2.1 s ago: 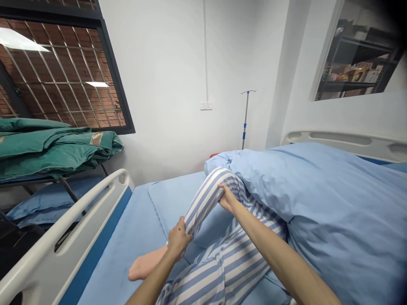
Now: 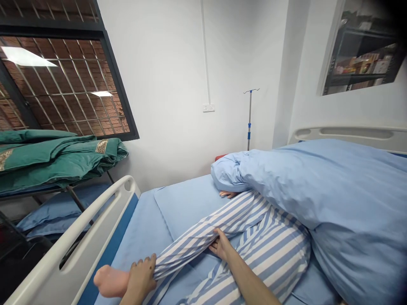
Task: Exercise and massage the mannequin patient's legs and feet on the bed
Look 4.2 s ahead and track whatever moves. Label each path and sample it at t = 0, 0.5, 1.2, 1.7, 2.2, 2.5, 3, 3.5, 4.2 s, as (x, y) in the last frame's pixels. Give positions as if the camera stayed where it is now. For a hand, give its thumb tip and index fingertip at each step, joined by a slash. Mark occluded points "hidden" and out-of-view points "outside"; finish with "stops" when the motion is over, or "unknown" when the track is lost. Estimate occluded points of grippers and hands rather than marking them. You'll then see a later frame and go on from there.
mannequin's right leg in striped pajamas: (203, 234) (200, 244) (195, 255) stops
mannequin's left leg in striped pajamas: (238, 284) (238, 284) (224, 300) (216, 303) (220, 297) (219, 284) (234, 258) (237, 251) (232, 266)
left hand: (147, 279)/(155, 257) (148, 304)/(155, 277) outside outside outside outside outside/(177, 290) outside/(199, 293) outside/(182, 296)

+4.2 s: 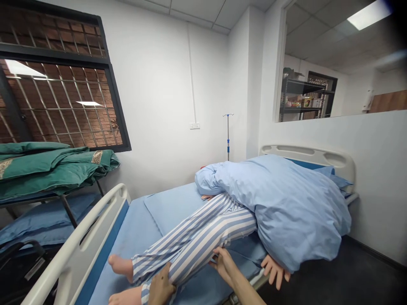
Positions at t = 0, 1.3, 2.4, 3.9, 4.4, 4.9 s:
mannequin's left leg in striped pajamas: (205, 244) (202, 252) (206, 239) (197, 269) (206, 235) (208, 233)
right hand: (215, 250)/(217, 249) (212, 259)/(211, 257) (218, 239)/(218, 237) (214, 270)/(215, 272) (223, 237)/(220, 232) (222, 238)/(219, 233)

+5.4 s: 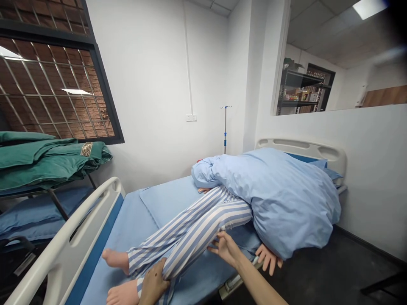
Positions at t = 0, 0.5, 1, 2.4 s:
mannequin's left leg in striped pajamas: (205, 231) (197, 246) (193, 252) (189, 257)
left hand: (162, 283)/(166, 258) (142, 298)/(150, 272) (134, 302)/(144, 278) outside/(148, 278)
right hand: (219, 236)/(217, 233) (211, 253)/(210, 247) (206, 261)/(208, 262) outside

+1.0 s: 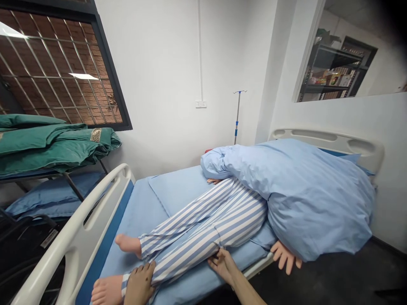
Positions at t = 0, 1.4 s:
left hand: (147, 286)/(155, 263) (158, 295)/(160, 265)
right hand: (219, 254)/(221, 255) outside

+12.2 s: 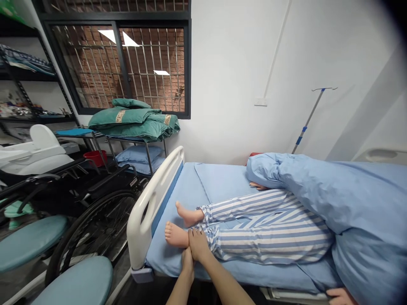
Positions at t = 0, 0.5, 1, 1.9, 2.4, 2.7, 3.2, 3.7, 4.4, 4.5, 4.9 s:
right hand: (192, 244)/(189, 232) (190, 253)/(190, 245) (191, 245)/(191, 248) (187, 237)/(194, 244) (192, 242)/(193, 244) (192, 245)/(191, 246) (190, 244)/(187, 244) (191, 237)/(192, 243) (191, 237)/(192, 241) (192, 238)/(192, 242) (193, 242)/(191, 244)

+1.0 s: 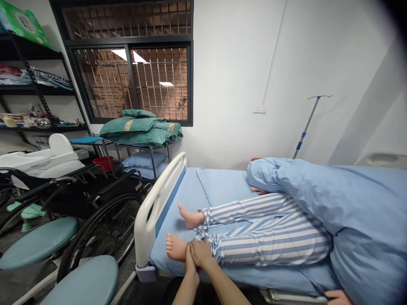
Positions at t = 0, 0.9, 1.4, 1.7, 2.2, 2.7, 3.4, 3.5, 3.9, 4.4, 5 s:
right hand: (193, 244)/(192, 247) (189, 237)/(196, 244) (194, 241)/(195, 244) (194, 244)/(192, 246) (192, 244)/(189, 244) (193, 237)/(194, 244) (193, 236)/(194, 241) (194, 237)/(194, 242) (195, 241)/(193, 244) (195, 239)/(194, 242) (194, 237)/(195, 242)

